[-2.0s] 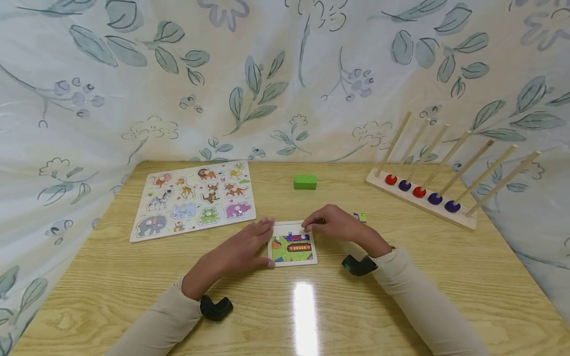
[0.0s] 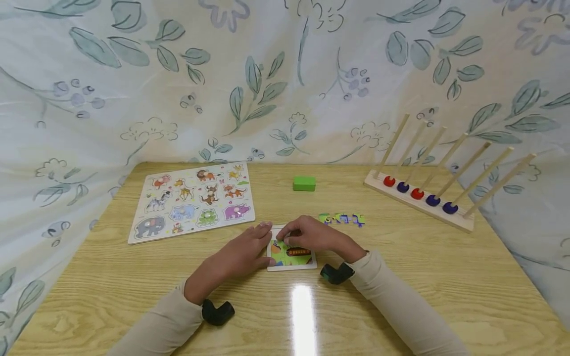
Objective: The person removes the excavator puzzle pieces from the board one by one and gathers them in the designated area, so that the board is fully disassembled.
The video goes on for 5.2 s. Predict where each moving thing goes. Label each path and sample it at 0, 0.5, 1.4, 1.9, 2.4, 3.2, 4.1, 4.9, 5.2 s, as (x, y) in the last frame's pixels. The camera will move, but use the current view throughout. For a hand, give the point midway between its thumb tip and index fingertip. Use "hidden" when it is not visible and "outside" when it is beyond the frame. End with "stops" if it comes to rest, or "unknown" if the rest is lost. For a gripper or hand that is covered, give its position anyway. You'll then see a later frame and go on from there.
green puzzle piece with orange bucket: (276, 246) (277, 246) (283, 243) (308, 234) (320, 231) (331, 233) (332, 235) hidden hidden
right hand: (282, 242) (279, 240) (285, 235) (309, 227) (321, 225) (333, 229) (333, 227) (304, 235) (296, 236)

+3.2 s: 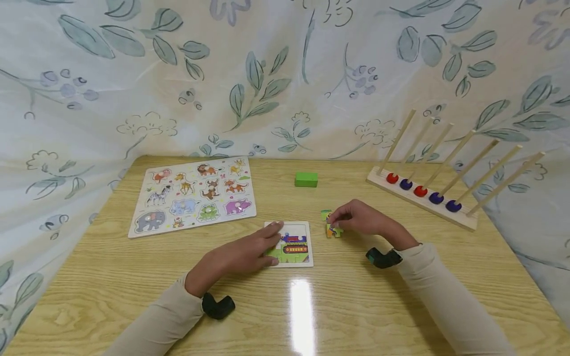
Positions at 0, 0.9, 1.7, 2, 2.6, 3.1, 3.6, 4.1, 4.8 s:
right hand: (335, 226) (335, 225) (305, 232) (298, 233) (295, 234) (293, 235) stops

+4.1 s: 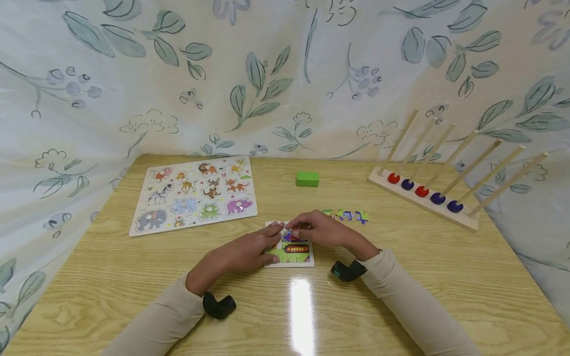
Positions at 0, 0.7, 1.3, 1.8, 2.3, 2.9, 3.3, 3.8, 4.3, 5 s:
puzzle piece with blue cab and red track: (289, 240) (289, 242) (297, 242) (314, 237) (333, 236) (348, 234) (352, 234) (350, 234) (350, 235) hidden
right hand: (291, 232) (290, 235) (297, 233) (315, 228) (336, 228) (353, 226) (356, 226) (354, 224) (351, 223) (327, 233)

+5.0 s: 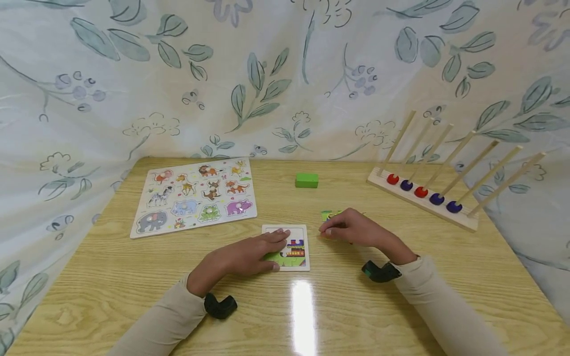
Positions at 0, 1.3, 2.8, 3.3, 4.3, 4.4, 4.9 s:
puzzle piece with purple body and red track: (297, 246) (297, 246) (295, 245) (296, 243) (313, 238) (317, 238) (336, 234)
right hand: (327, 234) (297, 235) (293, 240) (297, 241) (315, 234) (320, 234) (338, 231)

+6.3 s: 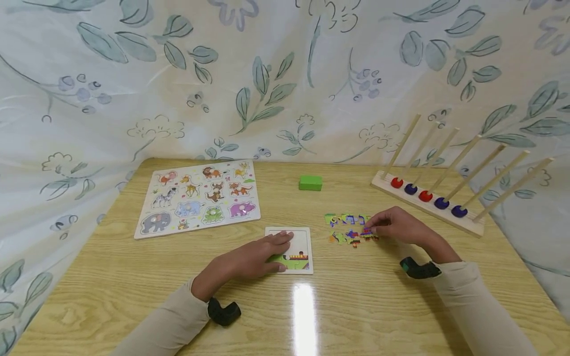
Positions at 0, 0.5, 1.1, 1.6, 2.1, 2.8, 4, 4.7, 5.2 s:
right hand: (372, 230) (372, 230) (372, 229) (366, 226) (354, 225) (336, 228) (301, 245) (284, 249) (281, 251)

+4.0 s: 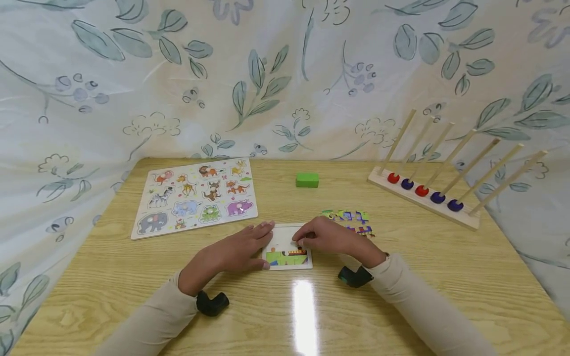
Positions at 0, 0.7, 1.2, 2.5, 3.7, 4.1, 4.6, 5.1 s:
green puzzle piece with blue corner: (273, 259) (273, 259) (273, 259) (273, 257) (272, 256) (278, 255) (291, 253) (307, 248)
right hand: (299, 242) (281, 247) (278, 249) (276, 247) (272, 253) (276, 245) (290, 243) (308, 240)

